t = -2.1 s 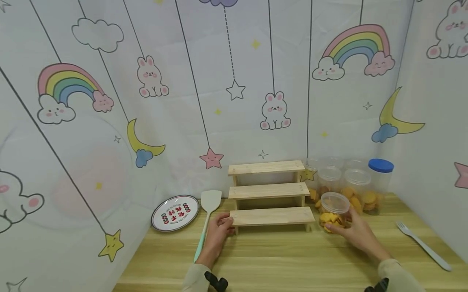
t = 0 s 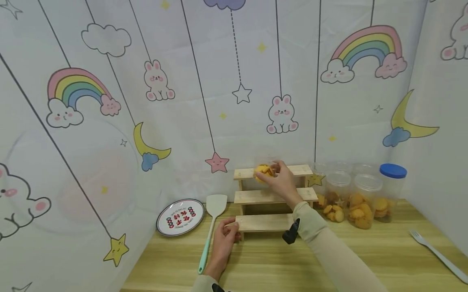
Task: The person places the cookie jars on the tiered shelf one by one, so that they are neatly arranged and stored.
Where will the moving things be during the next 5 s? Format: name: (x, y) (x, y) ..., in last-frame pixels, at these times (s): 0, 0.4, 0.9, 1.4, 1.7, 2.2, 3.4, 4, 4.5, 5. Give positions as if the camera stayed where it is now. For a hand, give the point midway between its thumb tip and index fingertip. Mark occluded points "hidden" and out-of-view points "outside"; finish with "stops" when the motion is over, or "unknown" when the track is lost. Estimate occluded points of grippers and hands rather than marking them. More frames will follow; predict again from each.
short clear jar of yellow cookies: (265, 168) (256, 164) (254, 163) stops
tall clear jar of orange cookies: (364, 201) (364, 201) (364, 201) (364, 201) (364, 201) (364, 201) (365, 200) (365, 201) (364, 194) (329, 189)
right hand: (260, 167) (254, 167) (253, 167) (255, 169) (268, 175) (321, 192) (357, 207) (355, 208) (351, 205) (321, 198)

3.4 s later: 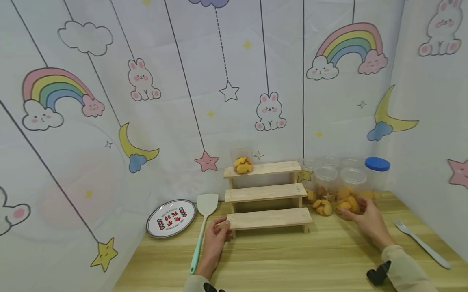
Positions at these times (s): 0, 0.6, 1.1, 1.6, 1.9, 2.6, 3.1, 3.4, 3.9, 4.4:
tall clear jar of orange cookies: (350, 194) (351, 195) (349, 188) (316, 185) (300, 170) (278, 150) (277, 147) stops
right hand: (344, 201) (342, 201) (338, 199) (309, 194) (294, 180) (273, 158) (273, 160) (273, 160) (278, 161) (301, 180)

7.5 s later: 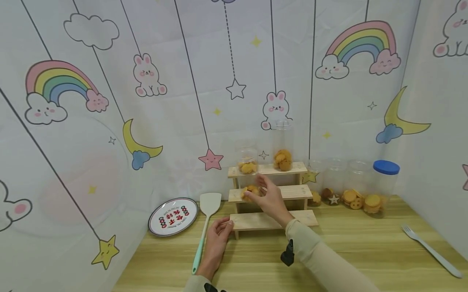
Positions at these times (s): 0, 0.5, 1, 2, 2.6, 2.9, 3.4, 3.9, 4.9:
cookie jar with blue lid: (380, 187) (380, 187) (380, 187) (380, 187) (380, 187) (379, 187) (381, 188) (369, 177) (278, 169)
right hand: (246, 183) (243, 187) (244, 186) (333, 190) (377, 193) (376, 191) (373, 191) (358, 183) (274, 177)

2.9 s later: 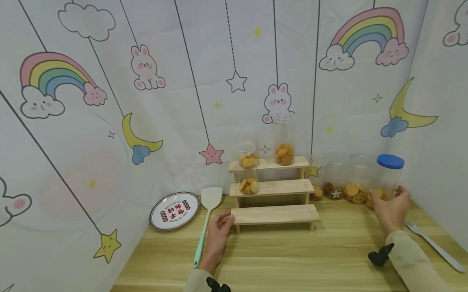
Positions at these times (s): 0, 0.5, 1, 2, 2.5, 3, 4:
cookie jar with blue lid: (383, 182) (385, 183) (372, 173) (280, 164) (274, 162) stops
right hand: (379, 187) (377, 186) (362, 178) (275, 172) (271, 180) (293, 178) (362, 180)

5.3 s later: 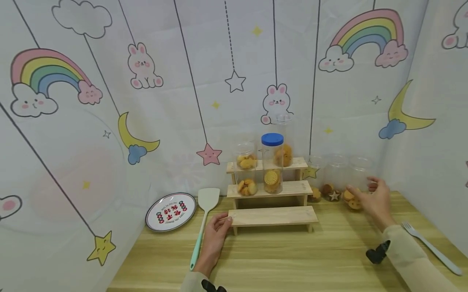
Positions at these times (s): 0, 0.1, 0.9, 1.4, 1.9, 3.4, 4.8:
clear jar of round smiley cookies: (357, 184) (357, 184) (319, 172) (300, 168) stops
clear jar of dark and star cookies: (333, 178) (333, 178) (333, 178) (333, 178) (333, 178) (333, 178) (343, 183)
right hand: (352, 180) (351, 180) (314, 169) (298, 172) (297, 181) (337, 177) (336, 177)

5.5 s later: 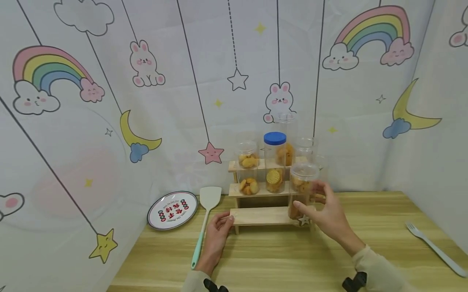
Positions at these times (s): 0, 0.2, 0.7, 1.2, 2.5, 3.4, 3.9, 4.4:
clear jar of dark and star cookies: (302, 195) (283, 198) (263, 196) stops
clear jar with a few cookies: (319, 179) (319, 179) (319, 179) (319, 179) (319, 179) (324, 184) (334, 195) (327, 200)
right hand: (298, 191) (280, 195) (260, 195) (263, 204) (318, 180) (321, 183) (329, 194) (319, 194)

